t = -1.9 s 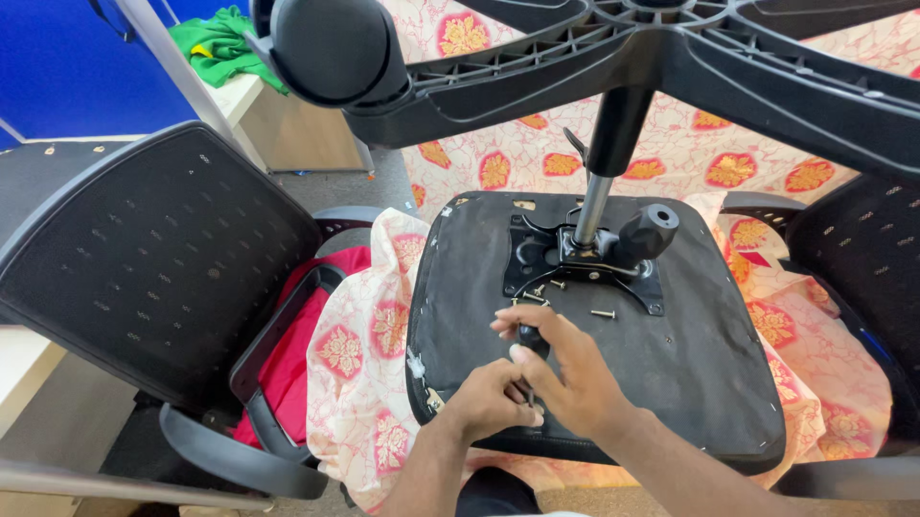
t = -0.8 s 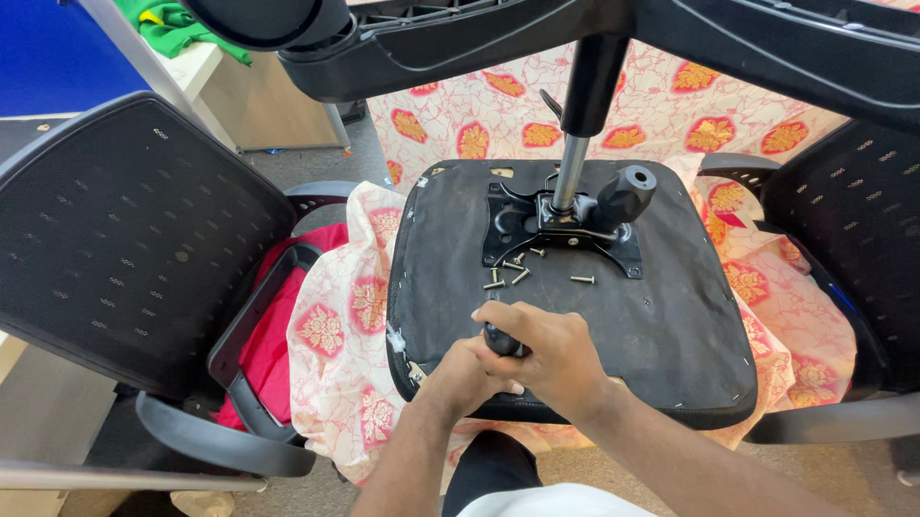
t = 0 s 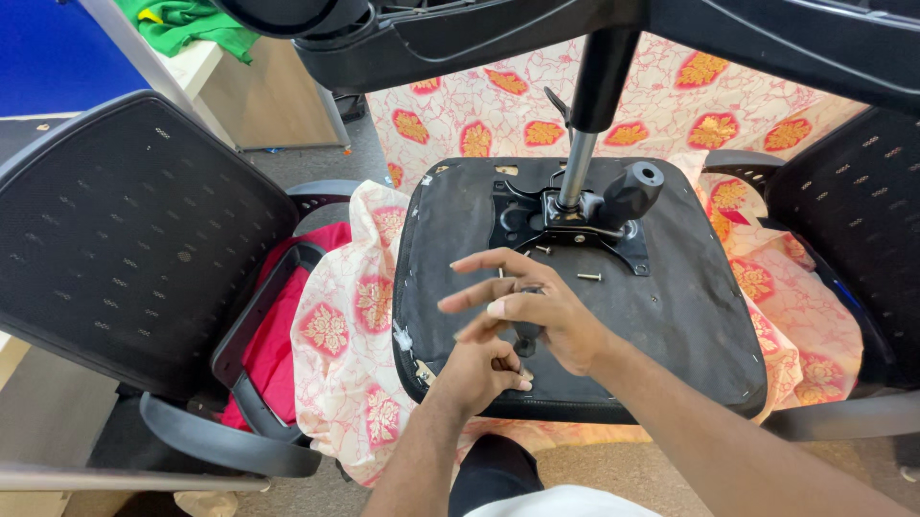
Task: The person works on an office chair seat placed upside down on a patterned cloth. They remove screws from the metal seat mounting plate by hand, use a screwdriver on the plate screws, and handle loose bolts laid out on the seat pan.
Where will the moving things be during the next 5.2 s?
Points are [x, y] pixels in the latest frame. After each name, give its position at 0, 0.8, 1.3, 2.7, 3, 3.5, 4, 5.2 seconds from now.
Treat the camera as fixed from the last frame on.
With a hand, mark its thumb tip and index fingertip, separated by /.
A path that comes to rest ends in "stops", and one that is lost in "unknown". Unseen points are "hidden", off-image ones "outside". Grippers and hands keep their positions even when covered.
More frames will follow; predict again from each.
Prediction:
black-handled screwdriver: [526, 333] [524, 311] [520, 314] [541, 335] [538, 320] [541, 333] [556, 326] [521, 322]
left hand: [527, 385]/[518, 376] [529, 384]/[519, 374] [527, 387]/[515, 382] [519, 422]/[520, 375] [529, 416]/[523, 379] [526, 393]/[523, 377] stops
right hand: [497, 305]/[470, 280] [503, 308]/[501, 263] [495, 335]/[499, 277] [510, 322]/[534, 296] [521, 326]/[530, 277] [516, 348]/[524, 302] [525, 322]/[554, 289] [513, 348]/[502, 290]

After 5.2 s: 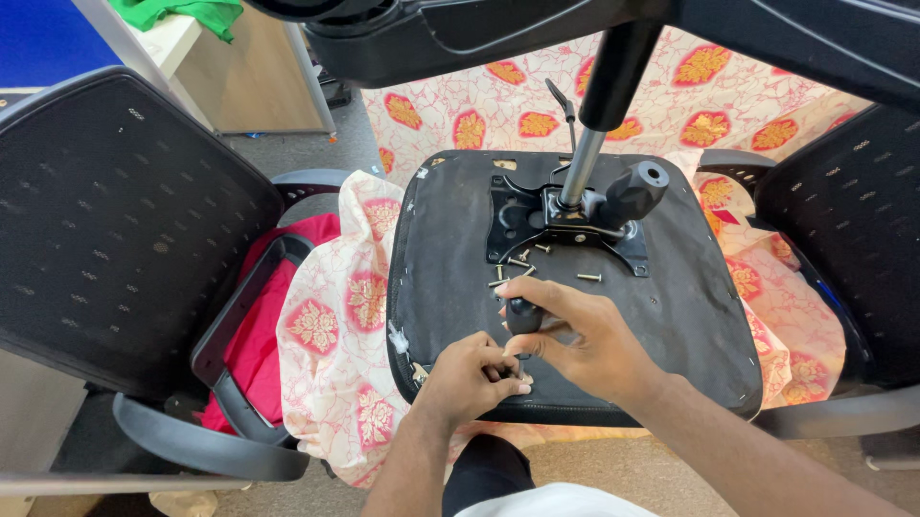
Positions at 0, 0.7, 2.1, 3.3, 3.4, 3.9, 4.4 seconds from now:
black-handled screwdriver: [522, 322] [554, 328] [543, 316] [544, 310] [548, 308] [537, 315] [537, 317]
right hand: [513, 348]/[503, 289] [520, 322]/[553, 295] [523, 325]/[528, 279] [510, 299]/[538, 275] [515, 300]/[544, 270] [506, 313]/[522, 275] [503, 308]/[527, 284]

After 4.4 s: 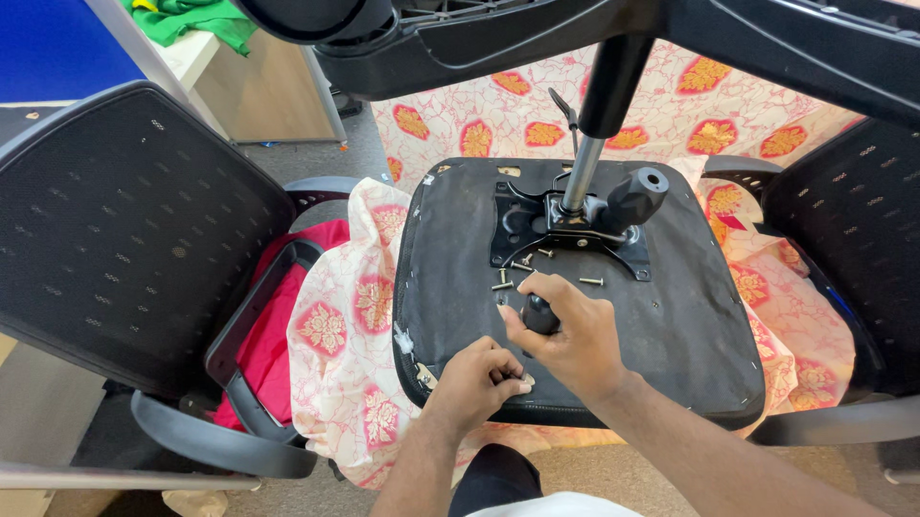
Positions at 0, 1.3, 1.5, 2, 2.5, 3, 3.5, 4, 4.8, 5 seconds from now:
black-handled screwdriver: [538, 320] [545, 323] [542, 326] [546, 324] [597, 311] [621, 275] [617, 278] [636, 293] [671, 322] [671, 322]
left hand: [528, 390]/[520, 378] [526, 393]/[518, 380] [526, 392]/[518, 378] [528, 395]/[519, 380] [531, 392]/[522, 381] [530, 383]/[523, 375] [531, 379]/[525, 362] [525, 334]/[498, 290] stops
right hand: [505, 311]/[528, 288] [513, 316]/[536, 283] [506, 324]/[527, 284] [513, 314]/[530, 291] [623, 250]/[654, 246] [593, 287]/[623, 250] [607, 289]/[616, 257] [593, 312]/[588, 278] [588, 304]/[583, 273] [576, 295]/[562, 275]

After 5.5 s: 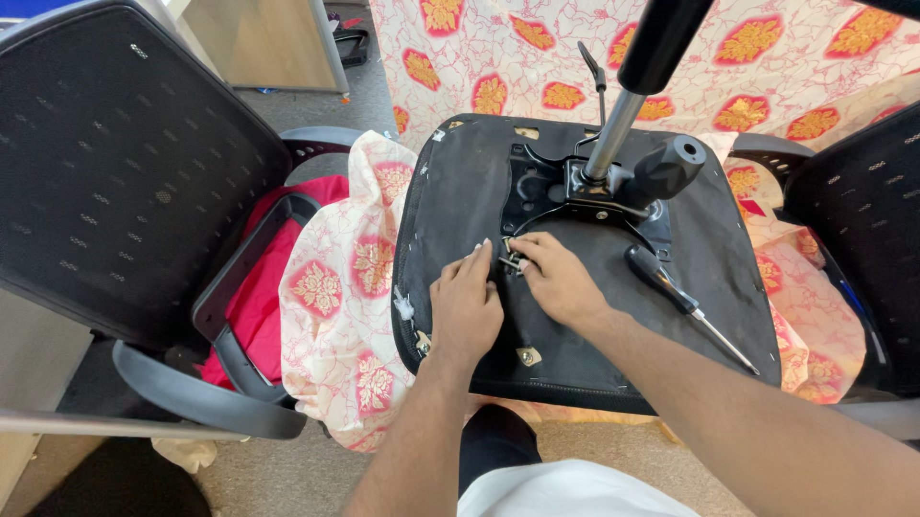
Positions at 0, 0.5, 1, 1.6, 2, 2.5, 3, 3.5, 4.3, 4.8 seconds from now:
black-handled screwdriver: [687, 304] [687, 304] [687, 304] [687, 304] [687, 304] [687, 304] [699, 304] [655, 242] stops
bunch of metal bolts: [513, 260] [532, 258] [541, 254] [551, 249] [569, 260] [509, 271] hidden hidden hidden hidden
left hand: [488, 287]/[485, 244] [548, 306]/[536, 259] [526, 280]/[515, 279] [544, 225]/[538, 238] [579, 259]/[577, 233] [476, 236]/[512, 236] [469, 235]/[483, 268] [495, 251]/[478, 263] [464, 260]/[444, 262] [458, 260]/[447, 253]
right hand: [525, 265]/[515, 244] [547, 282]/[536, 255] [546, 302]/[539, 274] [584, 255]/[521, 263] [576, 245]/[557, 244] [530, 226]/[507, 224] [621, 265]/[631, 235] [619, 238]/[657, 212] [625, 236]/[657, 218] [628, 239]/[660, 223]

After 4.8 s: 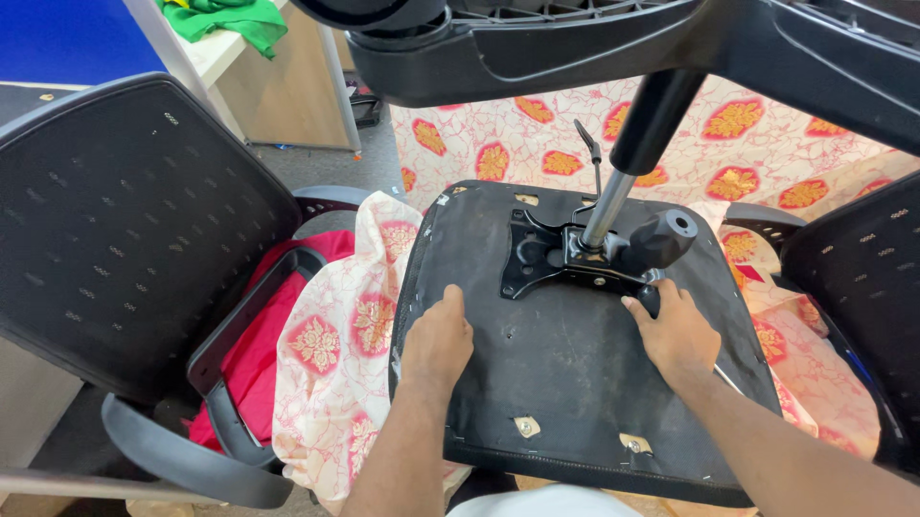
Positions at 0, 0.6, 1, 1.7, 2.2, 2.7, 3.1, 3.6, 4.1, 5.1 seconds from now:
black-handled screwdriver: [653, 303] [655, 304] [654, 303] [655, 299] [656, 296] [662, 304] [670, 337] [683, 384] [697, 440] [697, 440]
chair base with gas lift and metal mounting plate: [632, 159] [632, 159] [632, 159] [632, 159] [632, 159] [632, 154] [628, 157] [625, 157] [622, 171] [621, 181]
left hand: [462, 317]/[452, 310] [450, 327]/[451, 320] [525, 347]/[492, 343] [464, 271]/[473, 286] [503, 281]/[490, 286] [515, 286]/[508, 287] [530, 285]/[527, 283] [525, 288]/[525, 288] [520, 312]/[523, 294] [495, 337]/[495, 306]
right hand: [626, 301]/[657, 285] [628, 302]/[658, 288] [630, 302]/[659, 291] [626, 304]/[655, 292] [631, 299]/[655, 286] [634, 311]/[655, 298] [619, 299]/[646, 292] [638, 308]/[636, 298] [642, 318]/[639, 302] [643, 328]/[647, 322]

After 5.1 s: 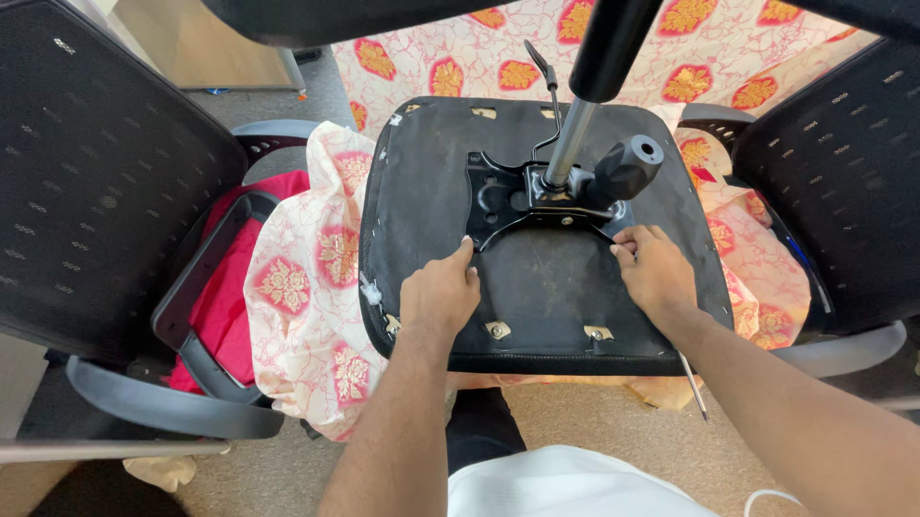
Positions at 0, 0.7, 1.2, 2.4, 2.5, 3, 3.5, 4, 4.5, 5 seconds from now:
black-handled screwdriver: [684, 363] [684, 363] [684, 363] [684, 363] [660, 343] [634, 250] [622, 245] [619, 247] [624, 249] [626, 251]
left hand: [469, 272]/[467, 240] [500, 262]/[479, 231] [496, 274]/[487, 235] [446, 229]/[448, 244] [434, 226]/[438, 241] [451, 241]/[468, 214] [445, 247]/[441, 210] [481, 258]/[471, 237] [445, 255]/[448, 221] [477, 241]/[471, 212]
right hand: [616, 249]/[619, 242] [610, 260]/[621, 246] [615, 256]/[628, 257] [689, 243]/[705, 249] [699, 259]/[722, 257] [710, 245]/[724, 255] [669, 247]/[704, 245] [677, 242]/[701, 241] [682, 250]/[716, 249] [670, 257]/[716, 250]

